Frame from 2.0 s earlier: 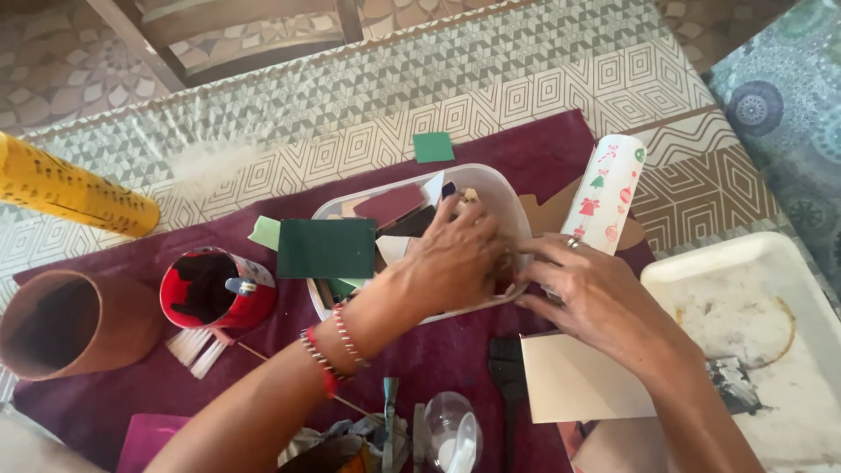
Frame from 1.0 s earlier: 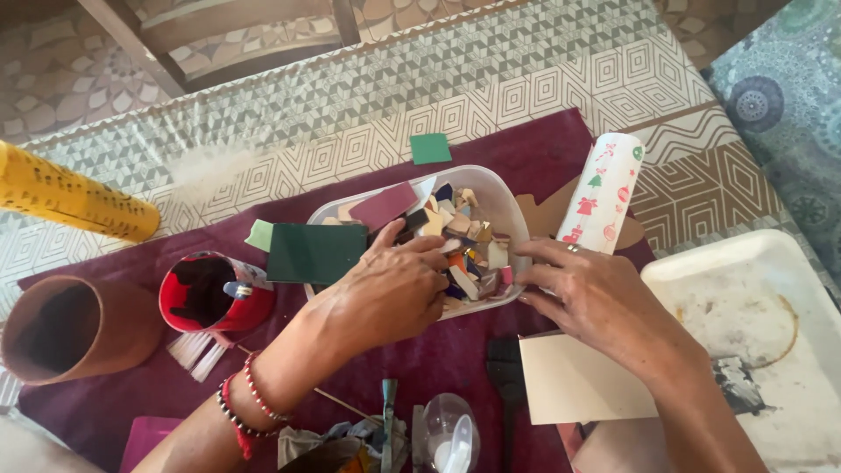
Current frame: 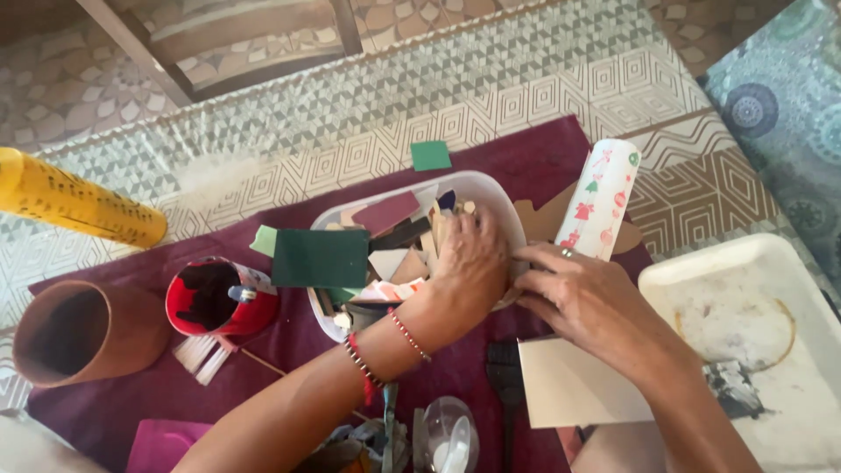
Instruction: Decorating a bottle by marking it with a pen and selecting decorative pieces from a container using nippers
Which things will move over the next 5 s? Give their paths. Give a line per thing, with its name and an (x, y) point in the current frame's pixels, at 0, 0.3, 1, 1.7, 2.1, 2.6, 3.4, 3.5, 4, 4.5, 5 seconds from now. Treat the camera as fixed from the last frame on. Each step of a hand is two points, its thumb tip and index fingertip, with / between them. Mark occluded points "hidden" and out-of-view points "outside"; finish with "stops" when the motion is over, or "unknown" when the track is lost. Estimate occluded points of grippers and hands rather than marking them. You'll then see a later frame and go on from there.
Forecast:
clear plastic tub of tile pieces: (418, 252) (419, 255) (416, 272) (425, 275) (420, 278) (424, 276) (417, 277) stops
large dark green tile: (321, 258) (321, 258) (321, 258) (293, 254) (340, 254) (411, 138) (411, 170) stops
bunch of light green, black and orange tiles: (392, 265) (392, 265) (392, 265) (392, 265) (392, 265) (392, 265) (347, 302) (347, 312) (350, 327) (387, 209) (440, 159)
left hand: (502, 257)/(491, 231) (488, 295)/(502, 284) (415, 333)/(443, 320) (339, 287)/(398, 234) (387, 260)/(411, 245) (451, 144)/(464, 149) (349, 301)/(366, 252) (346, 330)/(371, 275) (307, 355)/(330, 310) (313, 349)/(341, 304) (454, 279)/(453, 235)
right hand: (514, 302)/(514, 291) (517, 308)/(516, 299) (518, 346)/(518, 332) (516, 342)/(517, 331) (516, 345)/(516, 332) (513, 343)/(520, 336) (384, 355)/(370, 241) (391, 332)/(359, 242) (386, 342)/(387, 289) (449, 251)/(446, 220) (451, 187)/(465, 169)

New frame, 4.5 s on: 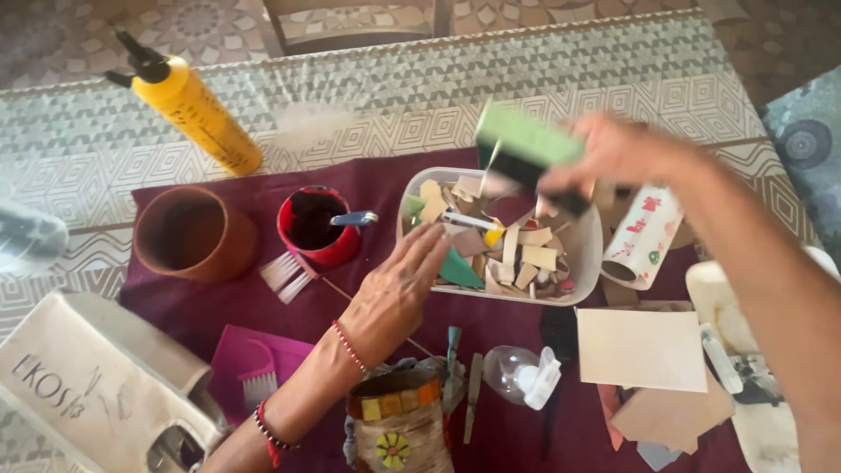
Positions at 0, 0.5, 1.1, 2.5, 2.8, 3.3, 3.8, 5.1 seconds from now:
patterned tile strip: hidden hidden hidden (555, 274) (591, 303) (589, 274) stops
left hand: (414, 277)/(450, 239) (532, 243)/(542, 202) (489, 194)/(499, 175) (509, 251)/(496, 248) (504, 246)/(494, 240) (498, 243)/(504, 241) (488, 237)/(492, 229) (482, 249)/(496, 234)
right hand: (553, 208)/(550, 183) (529, 167)/(540, 154) (540, 172)/(550, 141) (532, 239)/(519, 222) (543, 262)/(551, 261) (527, 279)/(522, 270) (521, 256)/(519, 254) (528, 240)/(509, 241)

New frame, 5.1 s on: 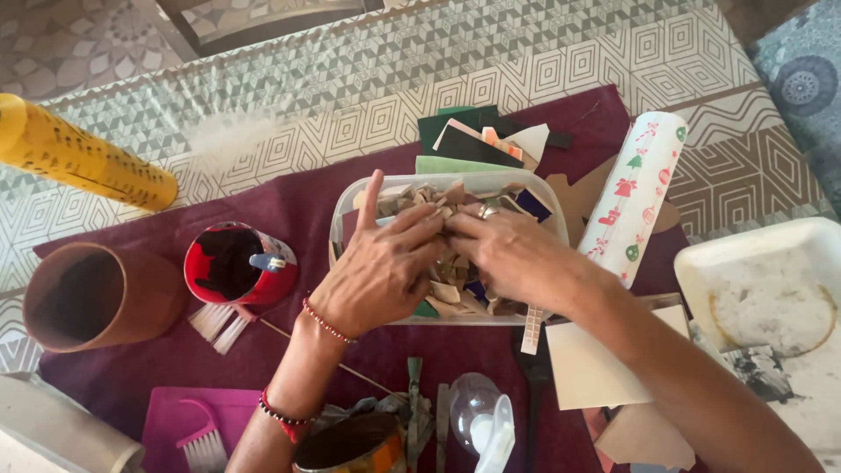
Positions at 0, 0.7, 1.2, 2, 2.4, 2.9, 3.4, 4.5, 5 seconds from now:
left hand: (426, 274)/(440, 254) (449, 293)/(423, 256) (439, 297)/(407, 265) (426, 301)/(412, 273) stops
right hand: (480, 253)/(460, 255) (489, 254)/(483, 247) (500, 253)/(509, 254) (518, 260)/(486, 256) (515, 261)/(502, 260) (450, 287)/(430, 287) (484, 275)/(439, 250) (455, 292)/(432, 269) (473, 201)/(469, 208)

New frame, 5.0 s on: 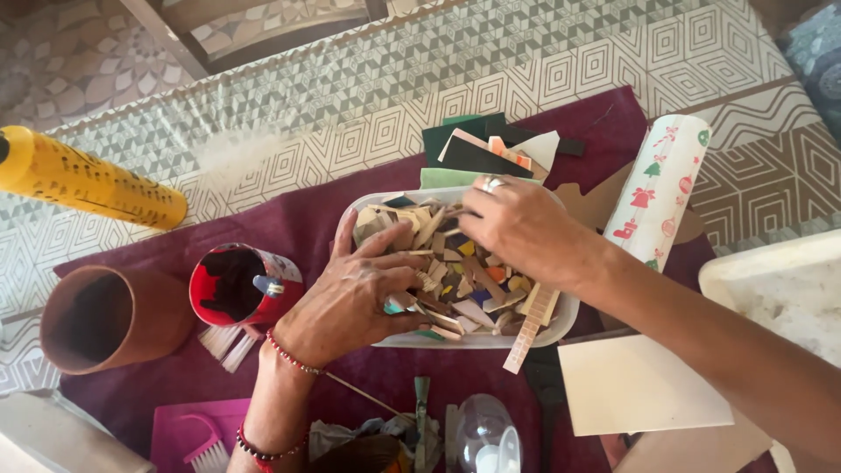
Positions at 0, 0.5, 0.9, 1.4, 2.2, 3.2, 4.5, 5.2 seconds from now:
small tile fragment: hidden hidden hidden hidden hidden (443, 265) outside outside
clear pump bottle: (488, 435) (488, 435) (488, 435) (488, 435) (488, 435) (488, 435) (533, 432) (524, 404)
left hand: (432, 327)/(419, 296) (431, 326)/(416, 298) (428, 323)/(419, 294) (424, 323)/(419, 295) (415, 336)/(437, 292) outside outside outside
right hand: (478, 214)/(475, 222) (486, 249)/(476, 232) (459, 268)/(427, 255) (486, 301)/(480, 289) (470, 272)/(475, 264) (468, 280)/(465, 288) (473, 469)/(567, 447) (472, 457)/(556, 384)

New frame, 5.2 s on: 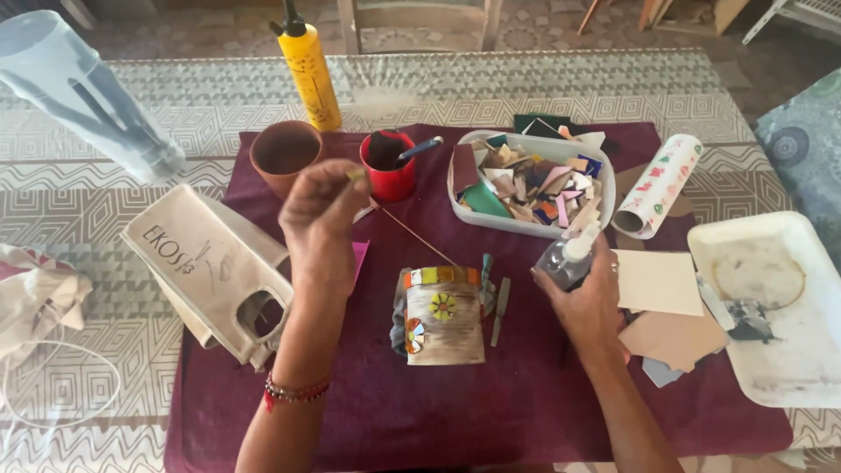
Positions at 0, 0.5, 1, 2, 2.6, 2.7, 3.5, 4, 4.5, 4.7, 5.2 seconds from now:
small tile fragment: (357, 180) (389, 252) (374, 263) hidden hidden hidden hidden hidden hidden hidden hidden
clear pump bottle: (568, 259) (554, 251) (540, 227) (542, 236) stops
beige EKOS canvas bag: (210, 272) (210, 272) (210, 272) (227, 266) (189, 262) (179, 262) (202, 290) stops
tall translucent plastic container: (89, 102) (89, 102) (89, 102) (89, 102) (89, 102) (89, 102) (52, 71) (117, 97) (175, 180) (182, 175) (186, 172)
blue-handled tile nippers: (105, 110) (105, 110) (105, 110) (105, 110) (105, 110) (105, 110) hidden hidden (193, 191) (193, 185) (210, 195)
left hand: (367, 179)/(352, 165) (401, 259)/(393, 248) (379, 269)/(378, 256) (263, 359)/(270, 350) (82, 247)/(72, 238) (62, 245)/(56, 238) (57, 105)/(52, 111) (65, 91)/(59, 50) (173, 246)/(176, 241) (179, 241)/(185, 237) (168, 247)/(178, 241)
right hand: (531, 275)/(597, 230) (518, 269)/(571, 238) (509, 242)/(558, 210) (284, 360)/(272, 350) (222, 359)/(217, 357) (208, 354)/(206, 353) (81, 160)/(84, 159) (83, 95)/(34, 66) (204, 212)/(167, 204) (171, 213)/(134, 205) (169, 209)/(175, 205)

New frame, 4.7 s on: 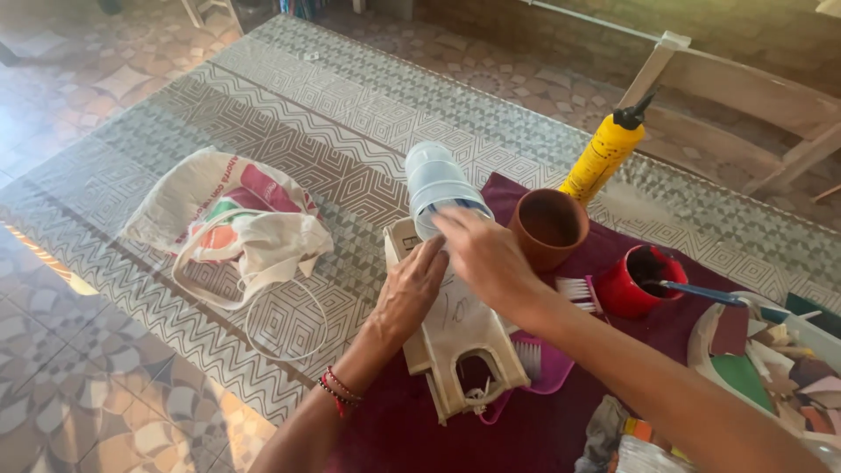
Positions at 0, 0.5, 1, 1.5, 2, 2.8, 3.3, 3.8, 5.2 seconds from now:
tall translucent plastic container: (444, 193) (438, 186) (439, 193) (432, 193) (422, 196) (416, 200) (417, 197) (442, 306) (459, 245)
blue-handled tile nippers: (449, 206) (434, 209) (449, 211) (446, 208) (431, 215) (422, 210) (429, 211) (446, 320) (514, 415)
left hand: (440, 262)/(445, 261) (434, 265)/(440, 262) (433, 261)/(433, 257) (434, 262)/(438, 254) (432, 266)/(435, 267) (391, 238)/(405, 243) (431, 223)/(431, 257) (428, 336)/(474, 329) (472, 271)/(507, 244)
right hand: (452, 238)/(430, 217) (419, 216)/(422, 213) (436, 219)/(436, 214) (438, 222)/(436, 231) (463, 246)/(454, 229) (422, 246)/(425, 248) (424, 242)/(430, 246) (462, 424)/(467, 383) outside/(529, 436)

